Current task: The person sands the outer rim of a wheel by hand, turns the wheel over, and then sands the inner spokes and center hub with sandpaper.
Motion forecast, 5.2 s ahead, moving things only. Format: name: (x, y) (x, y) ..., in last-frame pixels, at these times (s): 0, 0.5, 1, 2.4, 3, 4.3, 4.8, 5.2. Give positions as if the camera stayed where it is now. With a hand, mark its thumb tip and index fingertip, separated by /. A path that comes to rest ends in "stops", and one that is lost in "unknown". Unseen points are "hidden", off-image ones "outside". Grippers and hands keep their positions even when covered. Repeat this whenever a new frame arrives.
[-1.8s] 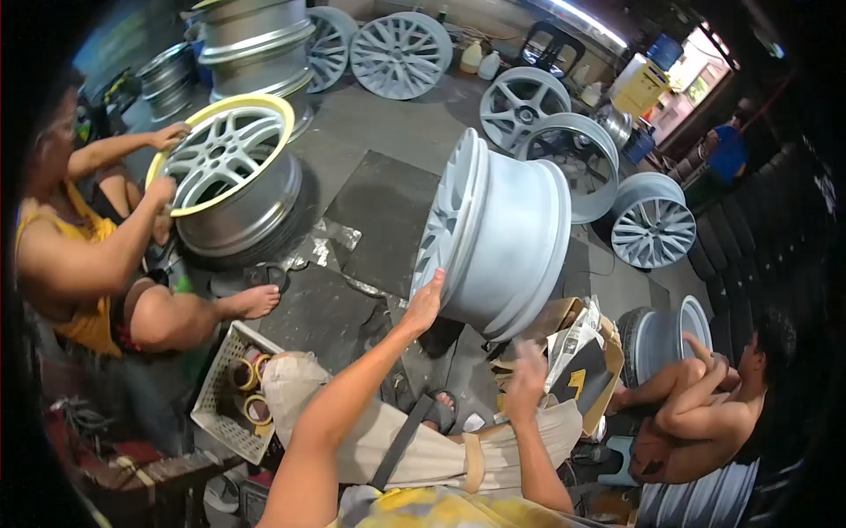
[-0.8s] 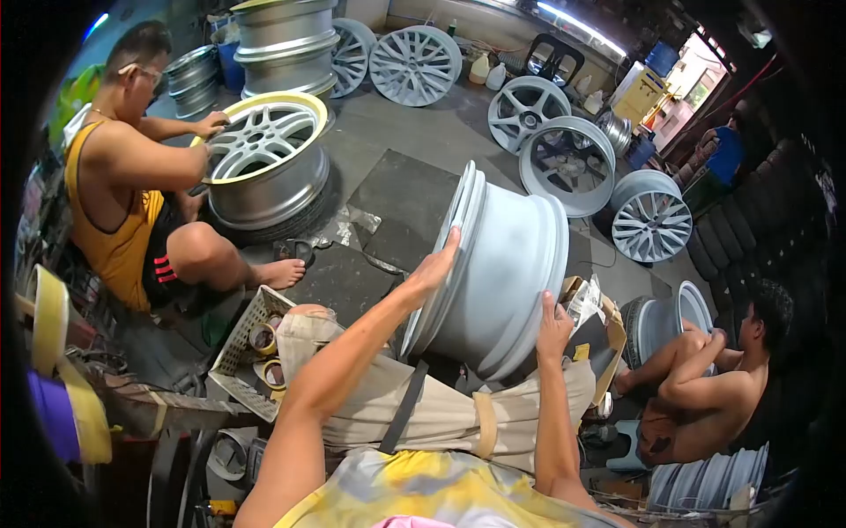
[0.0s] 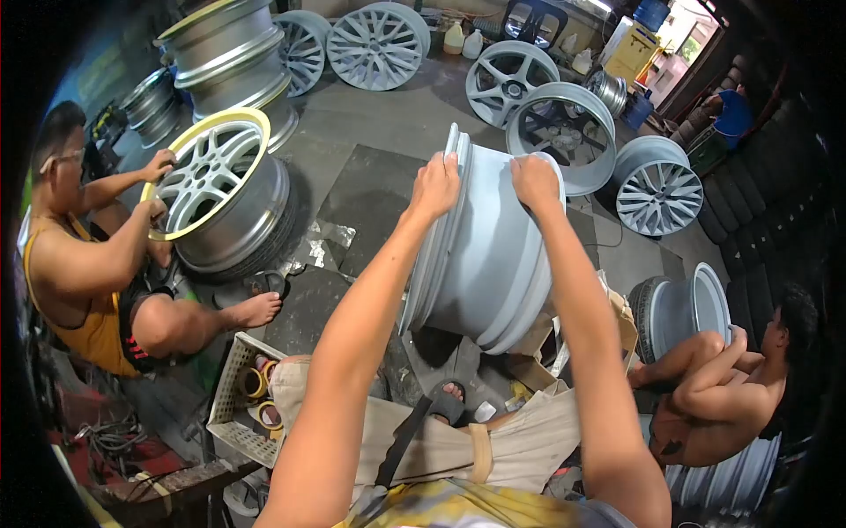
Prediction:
gray primed alloy wheel: (482, 243) (494, 234) (491, 233) (484, 255) (485, 260) (489, 248) (490, 253) (483, 287)
small piece of sandpaper: (518, 161) (495, 207) (464, 263) (434, 229) hidden (529, 165) (549, 217) (526, 191)
left hand: (452, 153)/(446, 162) (460, 144)/(452, 153) (451, 152)/(449, 157) (392, 208)/(440, 209) (434, 210)/(435, 212) (468, 190)/(438, 180) (466, 210)/(435, 206) (435, 322)/(411, 311)
right hand: (513, 163)/(518, 167) (517, 285)/(506, 262) (459, 293)/(449, 275) (429, 254)/(428, 230) (463, 230)/(463, 209) (525, 173)/(532, 171) (539, 234)/(546, 220) (520, 187)/(529, 190)

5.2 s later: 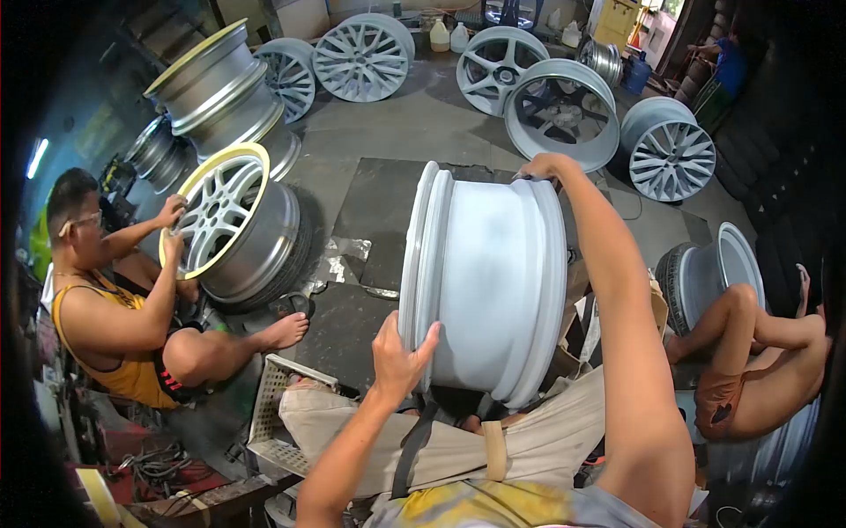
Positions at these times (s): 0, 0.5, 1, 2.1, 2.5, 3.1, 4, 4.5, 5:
gray primed alloy wheel: (484, 284) (490, 257) (492, 230) (487, 282) (484, 259) (484, 237) (487, 239) (485, 242) (487, 229)
small piece of sandpaper: (526, 177) (559, 231) (528, 340) (563, 312) (519, 187) (524, 163) (523, 164) (512, 185) (462, 284)
left hand: (438, 325)/(415, 317) (448, 215)/(422, 219) (439, 300)/(417, 316) (424, 288)/(412, 317) (432, 240)/(422, 252) (435, 185)/(426, 205) (437, 182)/(429, 202) (433, 195)/(427, 218) (422, 177)/(432, 197)
right hand: (519, 174)/(529, 176) (551, 247)/(554, 227) (527, 349)/(526, 332) (557, 311)/(547, 316) (524, 185)/(522, 179) (519, 181)/(523, 167) (518, 181)/(523, 166) (510, 206)/(508, 187) (471, 300)/(462, 274)

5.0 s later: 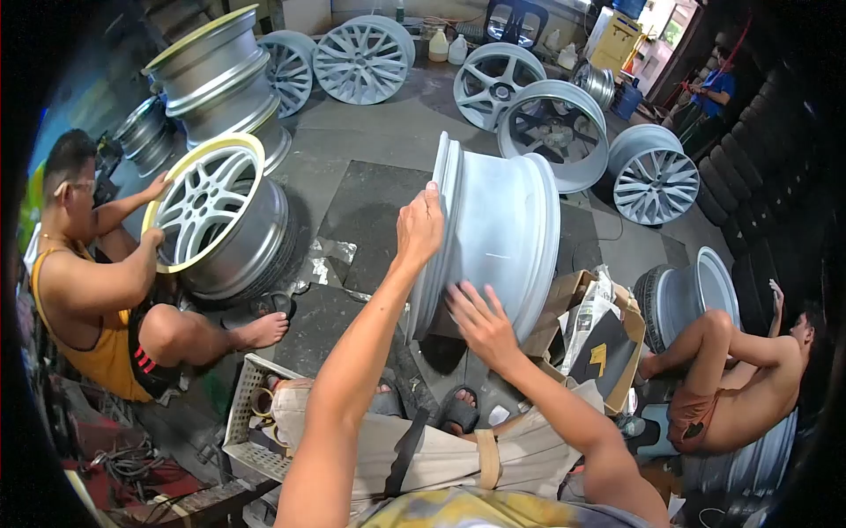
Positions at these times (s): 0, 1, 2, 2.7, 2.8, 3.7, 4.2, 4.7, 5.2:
gray primed alloy wheel: (486, 240) (484, 272) (483, 256) (487, 247) (485, 242) (486, 250) (488, 277) (485, 255) (481, 242)
small piece of sandpaper: (459, 293) (453, 156) hidden hidden (505, 284) (534, 270) (520, 179) (522, 334) (516, 347)
left hand: (429, 184)/(434, 206) (403, 275)/(411, 294) (428, 226)/(428, 262) (438, 192)/(433, 226) (438, 191)/(435, 219) (438, 202)/(433, 230) (418, 300)/(415, 316) (432, 241)/(414, 235) (416, 328)/(405, 314)
right hand: (466, 309)/(460, 283) (447, 153)/(450, 164) (467, 315)/(459, 290) (474, 250)/(468, 225) (504, 311)/(494, 287) (528, 296)/(530, 269) (519, 177)/(530, 176) (516, 347)/(520, 324) (519, 343)/(514, 354)

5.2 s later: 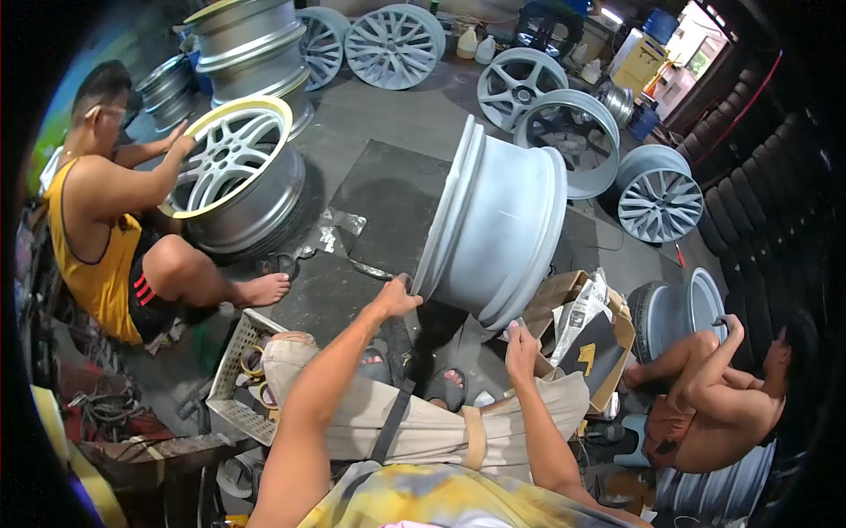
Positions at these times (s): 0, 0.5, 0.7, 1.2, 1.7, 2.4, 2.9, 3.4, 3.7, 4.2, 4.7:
gray primed alloy wheel: (490, 224) (489, 229) (490, 246) (487, 250) (495, 231) (497, 224) (498, 230) (503, 239) (495, 248) (481, 259) (489, 241)
small piece of sandpaper: (512, 329) (499, 329) (521, 309) (594, 235) hidden hidden (474, 141) (472, 147) (472, 156) (462, 151) (450, 175)
left hand: (418, 298)/(409, 285) (417, 300)/(411, 294) (418, 299)/(406, 298) (455, 228)/(438, 223) (463, 162)/(453, 170) (465, 150)/(455, 161) (454, 160)/(452, 173) (441, 208)/(444, 210) (430, 216)/(443, 212) (415, 254)/(427, 245) (402, 211)/(445, 216)
right hand: (514, 324)/(509, 335) (495, 324)/(500, 323) (505, 328)/(511, 335) (598, 238)/(594, 236) (479, 193)/(482, 178) (472, 236)/(473, 214) (476, 135)/(473, 146) (467, 144)/(469, 151) (469, 157)/(465, 164) (462, 143)/(465, 154) (448, 191)/(448, 172)

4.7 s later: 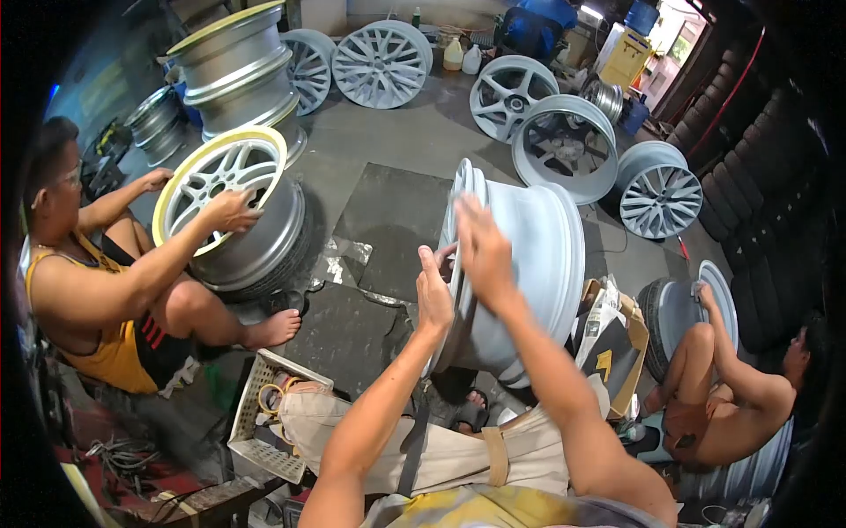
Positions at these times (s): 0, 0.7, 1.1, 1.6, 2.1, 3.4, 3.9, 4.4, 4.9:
gray primed alloy wheel: (509, 271) (515, 256) (513, 247) (513, 254) (515, 256) (516, 271) (510, 269) stops
small piece of sandpaper: (465, 207) (486, 221) (496, 227) (524, 177) (570, 195) (564, 196) (544, 182) (538, 186) (534, 234)
left hand: (419, 248)/(461, 248) (478, 180)/(470, 196) (493, 178)/(463, 177) (485, 184)/(461, 188) (476, 192)/(462, 202) (473, 222)/(459, 232) (470, 224)/(457, 232) (468, 232)/(456, 243) (469, 217)/(462, 230)
right hand: (465, 224)/(463, 204) (526, 214)/(526, 203) (492, 251)/(495, 229) (521, 182)/(527, 182) (562, 210)/(561, 197) (557, 210)/(561, 209) (539, 182)/(548, 186) (530, 191)/(538, 191) (520, 250)/(525, 230)

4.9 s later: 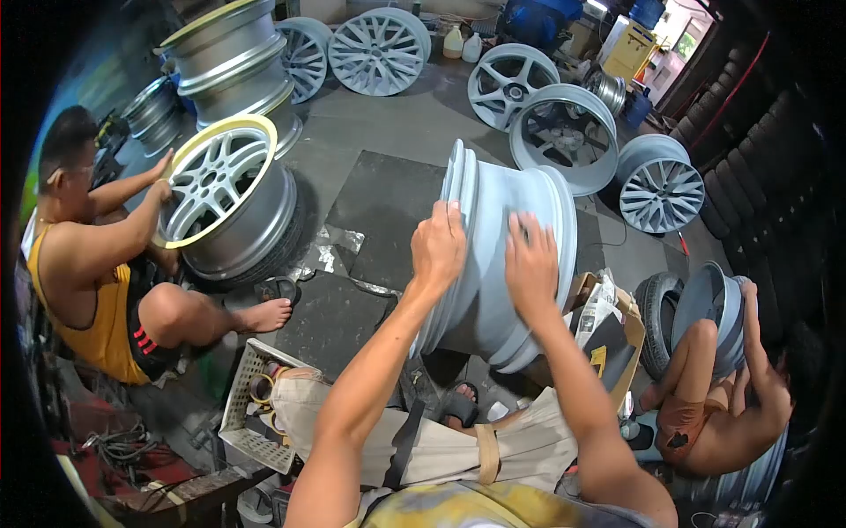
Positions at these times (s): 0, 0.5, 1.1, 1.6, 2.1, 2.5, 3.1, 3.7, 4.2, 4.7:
gray primed alloy wheel: (496, 257) (500, 252) (501, 253) (500, 249) (494, 253) (499, 286) (506, 264) (506, 260) stops
small piece of sandpaper: (525, 226) (469, 283) (462, 189) (589, 316) (517, 336) (560, 328) (500, 226) (500, 172) (473, 179) (456, 241)
left hand: (455, 207)/(449, 220) (441, 184)/(446, 196) (417, 182)/(452, 201) (431, 287)/(422, 297) (419, 304)/(419, 303) (422, 295)/(428, 290) (458, 214)/(446, 219) (460, 208)/(450, 220) (440, 212)/(447, 226) (411, 206)/(451, 215)
right hand: (509, 242)/(515, 221) (458, 306)/(462, 279) (458, 202)/(453, 183) (590, 330)/(588, 315) (518, 332)/(515, 331) (566, 326)/(541, 321) (488, 247)/(490, 231) (496, 170)/(498, 183) (468, 185)/(463, 178) (455, 264)/(451, 242)

